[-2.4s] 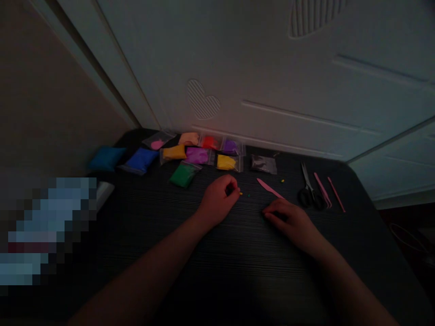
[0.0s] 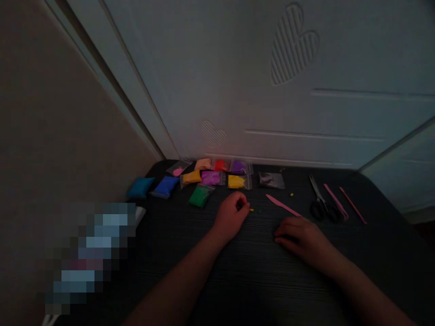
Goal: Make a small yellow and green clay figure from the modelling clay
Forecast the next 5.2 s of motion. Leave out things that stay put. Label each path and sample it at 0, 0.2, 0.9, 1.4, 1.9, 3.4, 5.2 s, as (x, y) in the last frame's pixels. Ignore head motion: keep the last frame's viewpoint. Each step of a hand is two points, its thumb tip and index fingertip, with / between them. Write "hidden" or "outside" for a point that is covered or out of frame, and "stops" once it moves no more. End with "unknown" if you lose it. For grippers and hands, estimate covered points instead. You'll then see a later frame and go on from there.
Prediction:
left hand: (248, 205)/(249, 205) (249, 205)/(249, 205) (249, 204)/(249, 206) (250, 204)/(249, 206) (249, 204)/(248, 206) (279, 189)/(297, 171) (253, 166)/(259, 158)
right hand: (281, 240)/(277, 238) (282, 240)/(277, 237) (282, 239)/(276, 237) (283, 238)/(278, 237) (283, 235)/(278, 235) (313, 184)/(307, 186) (309, 152)/(306, 139)

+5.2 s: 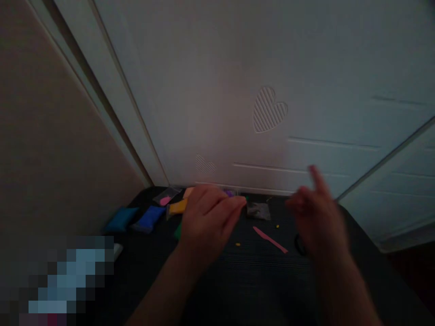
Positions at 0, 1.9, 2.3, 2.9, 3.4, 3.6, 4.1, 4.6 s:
small green clay piece: hidden hidden (288, 239) (293, 236) (312, 240) (317, 237) (326, 232) hidden
left hand: (238, 214)/(243, 207) (251, 261)/(267, 247) (266, 254)/(287, 256) (282, 264)/(302, 255) (292, 257)/(296, 241) (289, 259)/(295, 242) (227, 219)/(235, 203) (249, 242)/(255, 238)

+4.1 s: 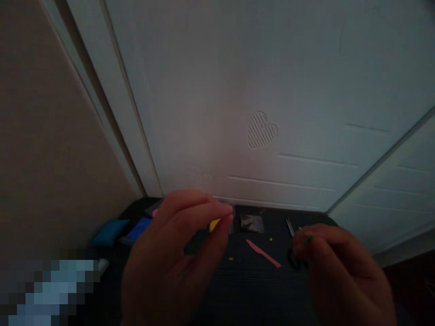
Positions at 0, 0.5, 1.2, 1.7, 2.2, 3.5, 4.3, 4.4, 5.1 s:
small yellow clay piece: (231, 259) (231, 259) (246, 244) (238, 232) (253, 251) (259, 245) (258, 235) stops
small green clay piece: (309, 240) hidden hidden (269, 229) (264, 241) (265, 241) (263, 235) (263, 234) hidden
left hand: (222, 228)/(230, 213) (242, 253)/(248, 248) (248, 247)/(248, 242) (243, 239)/(240, 232) (256, 258)/(251, 249) (261, 251)/(261, 240) (260, 242)/(257, 231) (259, 240)/(256, 229) (256, 241)/(256, 229)
right hand: (303, 245)/(299, 244) (261, 260)/(258, 260) (272, 251)/(267, 252) (274, 239)/(269, 233) (270, 251)/(266, 240) (269, 247)/(266, 242) (273, 248)/(268, 232) (272, 245)/(270, 229) (268, 251)/(263, 240)

